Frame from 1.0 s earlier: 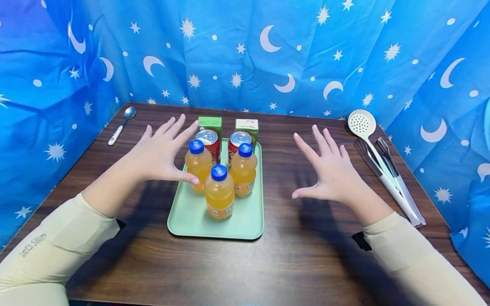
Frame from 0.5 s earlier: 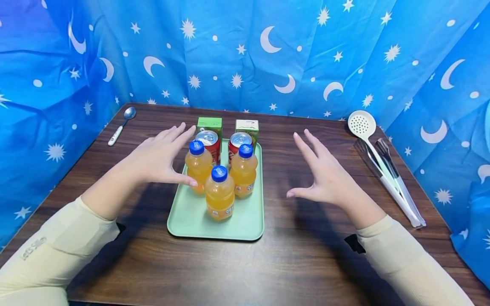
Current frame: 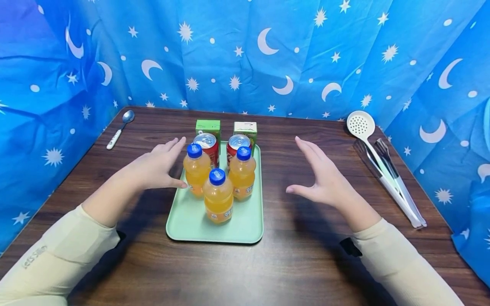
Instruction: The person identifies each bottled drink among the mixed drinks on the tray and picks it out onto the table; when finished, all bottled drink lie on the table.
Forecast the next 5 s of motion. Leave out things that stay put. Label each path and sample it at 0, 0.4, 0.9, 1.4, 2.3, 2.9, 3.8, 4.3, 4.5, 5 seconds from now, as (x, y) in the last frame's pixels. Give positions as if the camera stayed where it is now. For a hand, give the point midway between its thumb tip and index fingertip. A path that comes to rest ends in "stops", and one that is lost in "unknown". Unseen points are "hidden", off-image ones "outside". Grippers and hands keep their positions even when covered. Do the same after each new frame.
left hand: (190, 163) (186, 168) (186, 174) (186, 179) (185, 187) stops
right hand: (294, 164) (292, 165) (290, 167) (285, 170) (271, 176) (259, 180) (245, 188) (238, 190) (235, 188) (232, 190)

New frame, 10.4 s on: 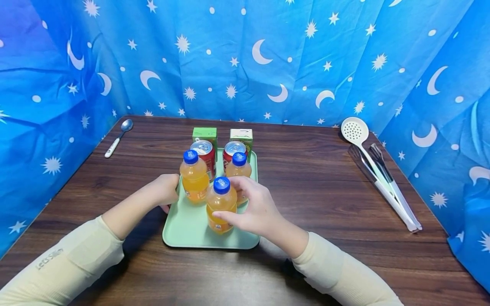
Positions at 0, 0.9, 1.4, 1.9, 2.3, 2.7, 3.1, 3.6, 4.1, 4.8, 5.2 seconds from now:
orange juice bottle with blue cap: (221, 206) (226, 206) (229, 207) (232, 207) (234, 208) (235, 208) (237, 208) (240, 208) (244, 207) (247, 208) (249, 208)
right hand: (222, 199) (226, 199) (230, 200) (232, 200) (235, 200) (236, 201) (239, 200) (242, 200) (246, 200) (249, 200) (251, 199)

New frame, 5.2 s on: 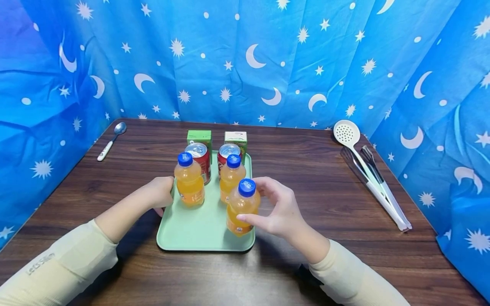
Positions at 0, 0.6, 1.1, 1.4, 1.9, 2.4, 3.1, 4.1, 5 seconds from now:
orange juice bottle with blue cap: (243, 209) (247, 207) (250, 208) (253, 209) (257, 208) (261, 209) (269, 210) (275, 209) (276, 207)
right hand: (246, 200) (250, 200) (254, 201) (256, 201) (260, 201) (266, 201) (274, 203) (280, 202) (281, 199)

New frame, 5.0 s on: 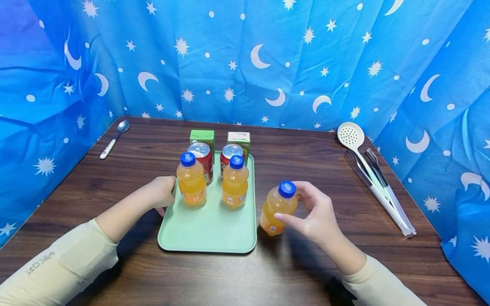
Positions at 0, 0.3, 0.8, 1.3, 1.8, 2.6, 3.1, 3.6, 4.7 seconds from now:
orange juice bottle with blue cap: (279, 209) (280, 207) (280, 205) (279, 201) (278, 198) (278, 195) (279, 193) (278, 190) (278, 182)
right hand: (284, 201) (285, 200) (285, 197) (284, 193) (282, 191) (283, 187) (285, 185) (282, 182) (284, 174)

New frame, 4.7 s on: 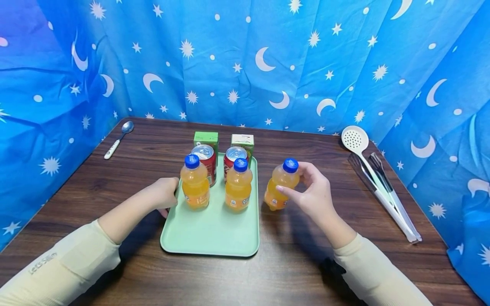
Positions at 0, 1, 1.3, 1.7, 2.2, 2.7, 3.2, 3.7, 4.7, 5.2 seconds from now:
orange juice bottle with blue cap: (282, 185) (280, 181) (280, 179) stops
right hand: (288, 177) (285, 172) (286, 170) (285, 168) stops

